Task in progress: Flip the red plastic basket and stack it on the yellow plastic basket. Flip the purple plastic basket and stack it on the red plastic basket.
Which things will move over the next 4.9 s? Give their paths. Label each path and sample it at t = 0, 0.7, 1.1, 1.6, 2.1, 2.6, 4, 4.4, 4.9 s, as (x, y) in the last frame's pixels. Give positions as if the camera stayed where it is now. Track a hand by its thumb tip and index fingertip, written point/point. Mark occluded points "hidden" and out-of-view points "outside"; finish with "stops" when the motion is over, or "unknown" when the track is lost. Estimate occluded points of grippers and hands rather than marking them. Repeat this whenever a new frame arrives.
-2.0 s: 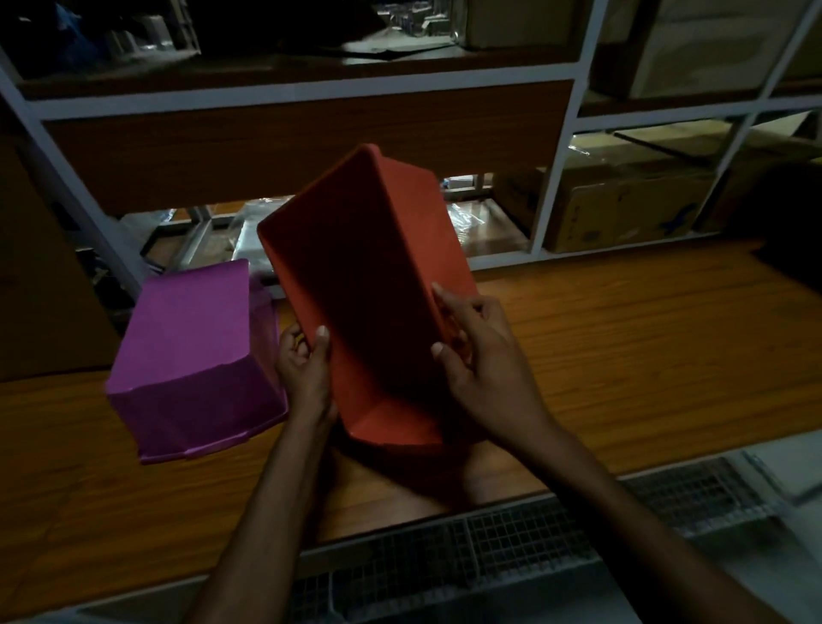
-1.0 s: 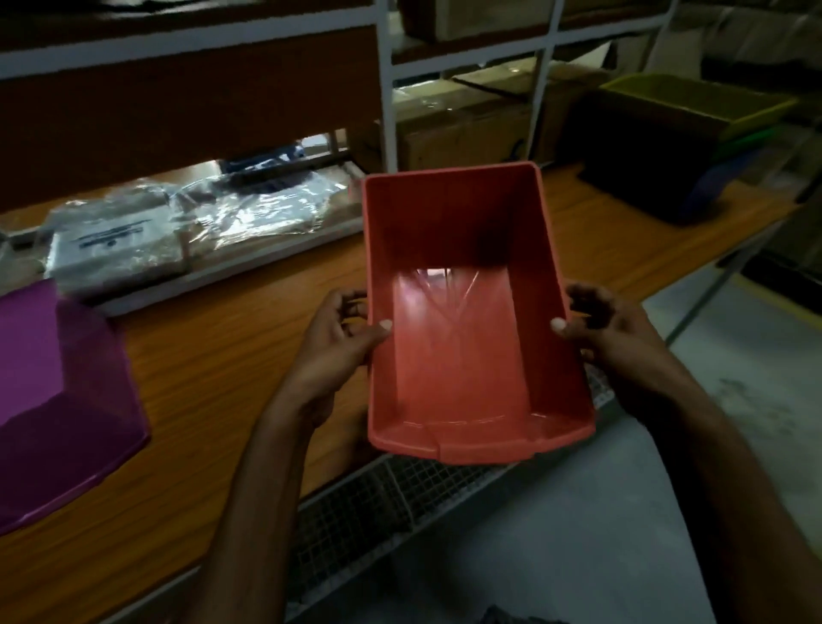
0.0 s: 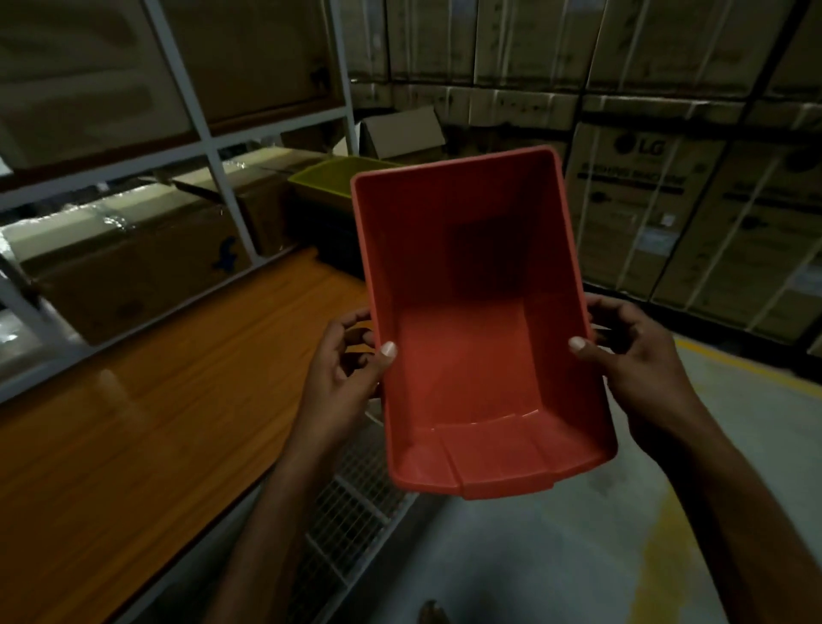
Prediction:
red plastic basket: (478, 328) (395, 106) (376, 69) (372, 116) (376, 153) (377, 167) (395, 156) stops
left hand: (391, 341)/(377, 306) (331, 112)/(315, 92) (329, 74)/(317, 60) (336, 110)/(327, 107) (340, 143)/(337, 146) (344, 161)/(344, 167) (389, 172)/(375, 164) (418, 228)/(402, 220) (456, 310)/(430, 305)
right hand: (571, 340)/(574, 297) (461, 112)/(460, 80) (427, 78)/(422, 53) (410, 105)/(399, 95) (409, 132)/(396, 132) (408, 146)/(398, 146) (436, 151)/(430, 139) (453, 228)/(443, 218) (477, 297)/(459, 287)

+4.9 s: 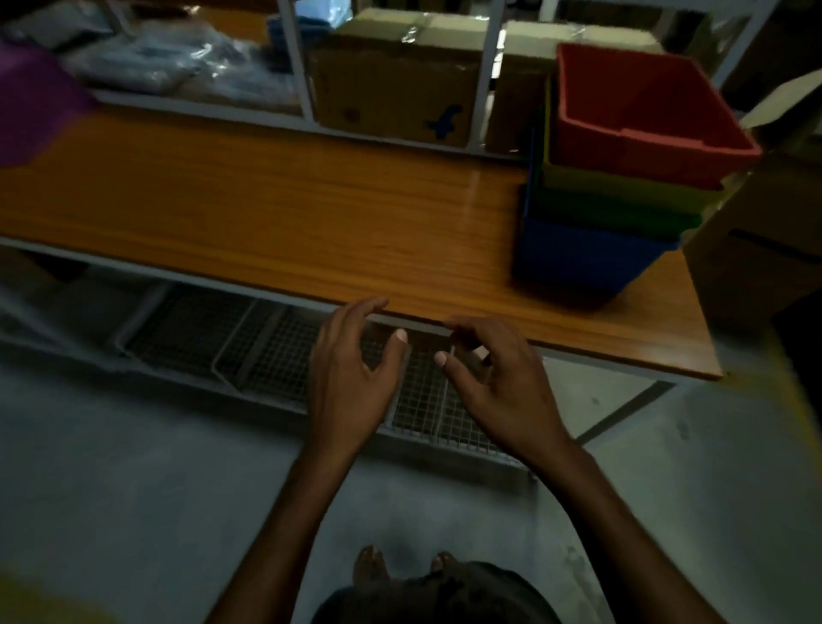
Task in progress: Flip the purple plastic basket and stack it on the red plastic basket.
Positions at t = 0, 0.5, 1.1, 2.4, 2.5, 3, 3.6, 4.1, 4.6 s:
purple plastic basket: (32, 100) (32, 100) (32, 100) (32, 100) (23, 123) outside (11, 90) outside (16, 138)
left hand: (396, 337)/(381, 303) (201, 394)/(176, 360) outside outside outside outside outside outside outside
right hand: (439, 355)/(443, 324) (253, 386)/(258, 348) outside outside outside outside outside outside outside

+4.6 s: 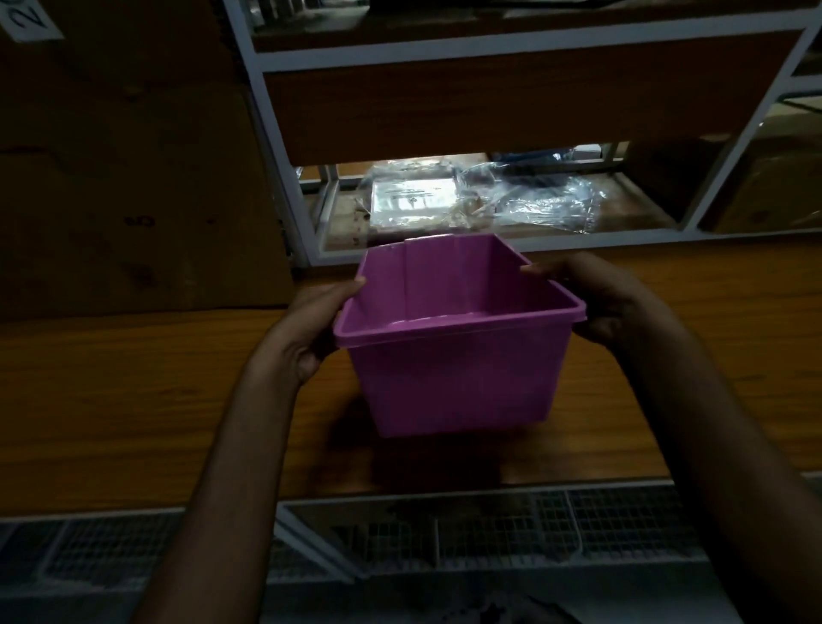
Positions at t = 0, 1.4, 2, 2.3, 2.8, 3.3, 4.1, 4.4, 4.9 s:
purple plastic basket: (456, 332) outside outside outside outside outside outside outside outside
left hand: (368, 283)/(377, 288) outside outside outside outside outside outside outside outside

